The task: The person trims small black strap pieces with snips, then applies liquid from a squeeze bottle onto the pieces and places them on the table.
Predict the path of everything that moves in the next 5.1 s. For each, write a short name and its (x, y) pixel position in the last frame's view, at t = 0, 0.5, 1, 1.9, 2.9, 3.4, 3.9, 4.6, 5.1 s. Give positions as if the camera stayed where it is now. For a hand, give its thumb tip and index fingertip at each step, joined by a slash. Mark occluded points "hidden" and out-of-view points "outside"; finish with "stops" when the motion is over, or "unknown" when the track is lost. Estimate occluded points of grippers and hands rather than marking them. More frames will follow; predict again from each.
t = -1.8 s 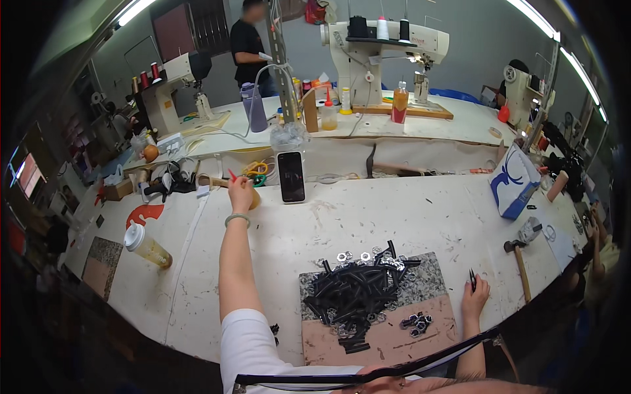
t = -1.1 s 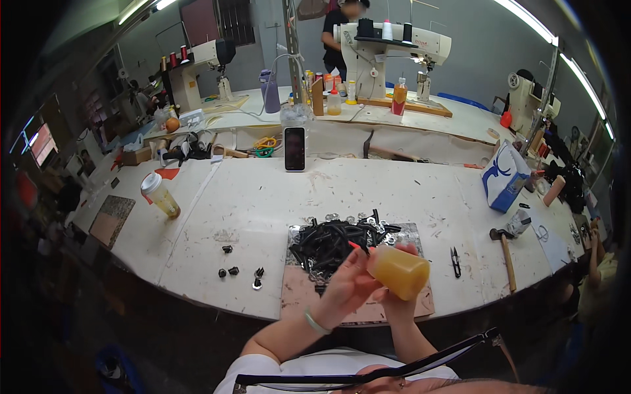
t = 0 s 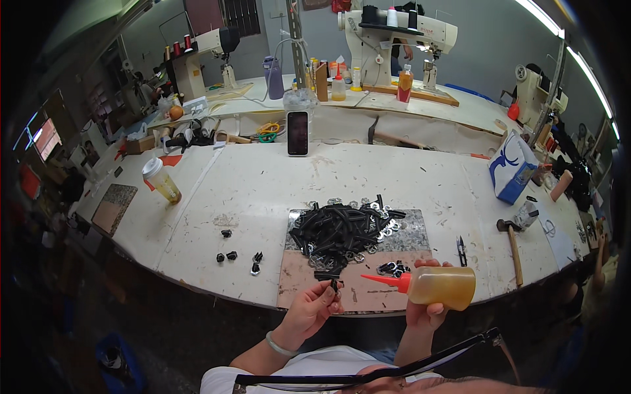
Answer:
squeeze bottle of yellow liquid with red nozzle: (437, 287) (433, 291) (431, 306) (430, 314) (429, 313) (428, 314) (420, 313) (424, 294) (422, 294)
small black strap piece with metal ring: (334, 287) (341, 288) (355, 297) (355, 304) (355, 306) (354, 304) (348, 304) (204, 254) (204, 255)
left hand: (329, 291)/(340, 286) (337, 292)/(342, 289) (349, 301)/(353, 296) (351, 308)/(356, 306) (350, 311)/(355, 308) (348, 308)/(353, 305) (345, 308)/(350, 303) (203, 258)/(202, 255) (217, 256)/(219, 250)
right hand: (439, 314)/(447, 262) (436, 318)/(445, 268) (429, 325)/(440, 284) (421, 326)/(441, 294) (417, 326)/(439, 295) (415, 329)/(440, 297) (411, 329)/(434, 295) (426, 305)/(429, 277) (424, 305)/(428, 276)

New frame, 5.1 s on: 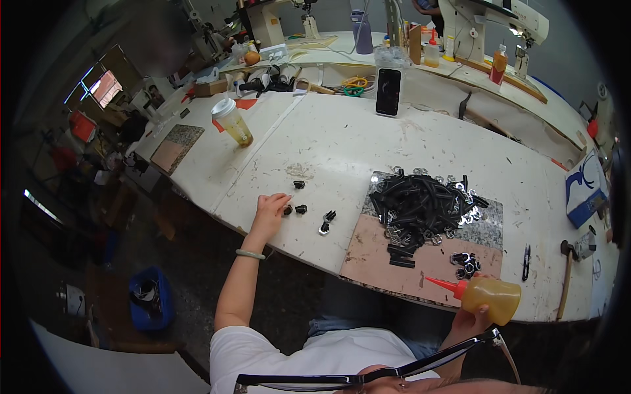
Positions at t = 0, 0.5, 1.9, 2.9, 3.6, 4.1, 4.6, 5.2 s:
squeeze bottle of yellow liquid with red nozzle: (488, 297) (489, 296) (481, 305) (500, 308) (492, 302) (492, 301) (497, 304) (492, 299)
small black strap piece with metal ring: (288, 210) (324, 228) (419, 284) (336, 214) (299, 206) (278, 201) stops
small black strap piece with metal ring: (299, 184) (299, 184) (299, 184) (299, 184) (300, 180) (342, 201) (410, 278) (418, 285)
left hand: (284, 207)/(288, 201) (317, 232)/(321, 222) (411, 287)/(418, 276) (331, 223)/(332, 212) (302, 180)/(305, 178) (336, 200)/(338, 196) (398, 282)/(403, 273) (407, 289)/(413, 278)
right hand: (487, 311)/(498, 279) (490, 312)/(500, 276) (477, 319)/(492, 283) (499, 321)/(507, 288) (493, 316)/(502, 284) (491, 314)/(501, 281) (504, 316)/(504, 283) (502, 312)/(496, 279)

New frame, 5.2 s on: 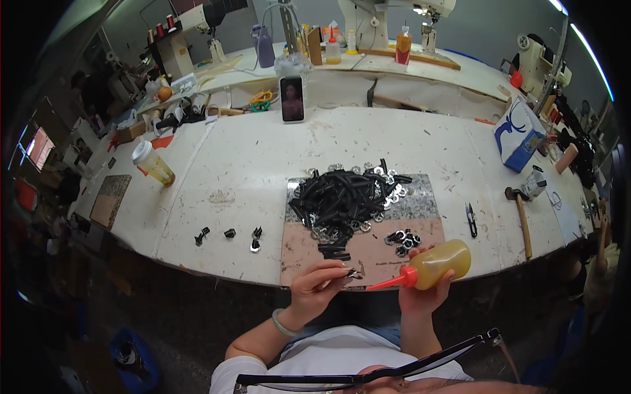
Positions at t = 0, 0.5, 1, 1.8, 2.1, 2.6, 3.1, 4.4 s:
squeeze bottle of yellow liquid with red nozzle: (438, 265) (416, 262) (407, 263) (433, 260) (435, 262) (436, 263) (436, 270) (427, 293)
small black strap piece with metal ring: (353, 275) (372, 270) (373, 271) (353, 265) (359, 278) (360, 284) (349, 272) (350, 280)
left hand: (346, 281)/(346, 269) (359, 271)/(367, 261) (358, 272)/(367, 261) (344, 269)/(347, 256) (350, 282)/(348, 274) (350, 293)/(346, 286) (348, 279)/(354, 268) (346, 285)/(350, 279)
right hand: (453, 274)/(435, 246) (438, 267)/(412, 247) (429, 265)/(401, 250) (453, 265)/(432, 244) (454, 268)/(432, 247) (455, 269)/(433, 246) (450, 280)/(437, 250) (409, 312)/(440, 270)

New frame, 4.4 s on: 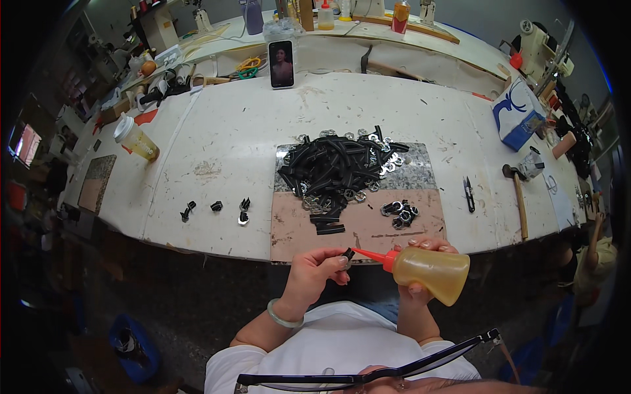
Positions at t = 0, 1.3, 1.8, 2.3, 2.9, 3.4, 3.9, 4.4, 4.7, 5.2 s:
squeeze bottle of yellow liquid with red nozzle: (429, 272) (428, 272) (429, 276) (433, 276) (431, 279) (436, 263) (455, 248) (455, 253) (453, 255) (447, 256)
small black strap piece with metal ring: (347, 256) (346, 259) (348, 259) (350, 259) (349, 259) (331, 251) (200, 223) stops
small black strap piece with metal ring: (245, 205) (245, 205) (245, 205) (245, 205) (245, 205) (245, 205) (245, 205) (244, 202) (247, 201) (287, 223)
left hand: (342, 260)/(346, 253) (340, 261)/(345, 255) (340, 260)/(346, 255) (344, 260)/(348, 256) (341, 260)/(347, 256) (323, 254)/(327, 246) (202, 216)/(199, 212) (244, 205)/(244, 200) (248, 207)/(246, 197) (284, 223)/(292, 214)
right hand: (411, 292)/(443, 247) (410, 289)/(441, 248) (411, 292)/(439, 250) (411, 298)/(443, 252) (410, 299)/(442, 253) (426, 284)/(448, 236) (457, 259)/(460, 223) (456, 267)/(464, 228) (453, 272)/(463, 230) (446, 274)/(458, 227)

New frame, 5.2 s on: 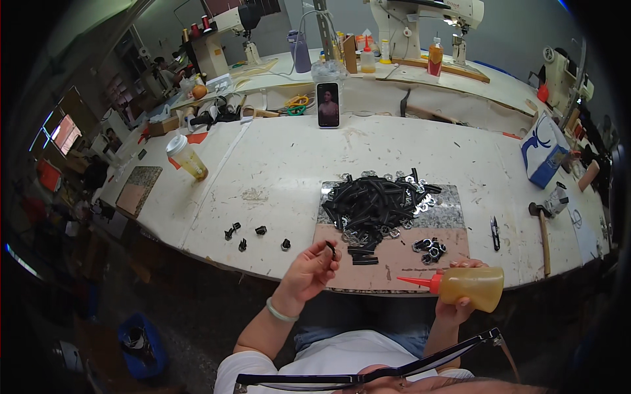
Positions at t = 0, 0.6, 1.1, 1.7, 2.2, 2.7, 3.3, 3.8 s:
squeeze bottle of yellow liquid with red nozzle: (468, 288) (466, 292) (457, 294) (454, 296) (453, 300) (453, 296) (453, 297) (449, 298)
small black strap piece with metal ring: (330, 249) (375, 273) (383, 284) (380, 286) (380, 287) (381, 288) (378, 286) (376, 287)
left hand: (326, 251)/(334, 244) (371, 279)/(374, 269) (377, 289)/(381, 281) (372, 288)/(376, 285) (373, 289)/(376, 287) (374, 290)/(378, 287) (371, 288)/(375, 286) (368, 288)/(373, 287)
right hand: (466, 303)/(481, 261) (463, 309)/(476, 268) (450, 311)/(467, 269) (442, 313)/(465, 275) (436, 315)/(462, 279) (439, 316)/(464, 276) (434, 317)/(464, 278) (432, 318)/(460, 279)

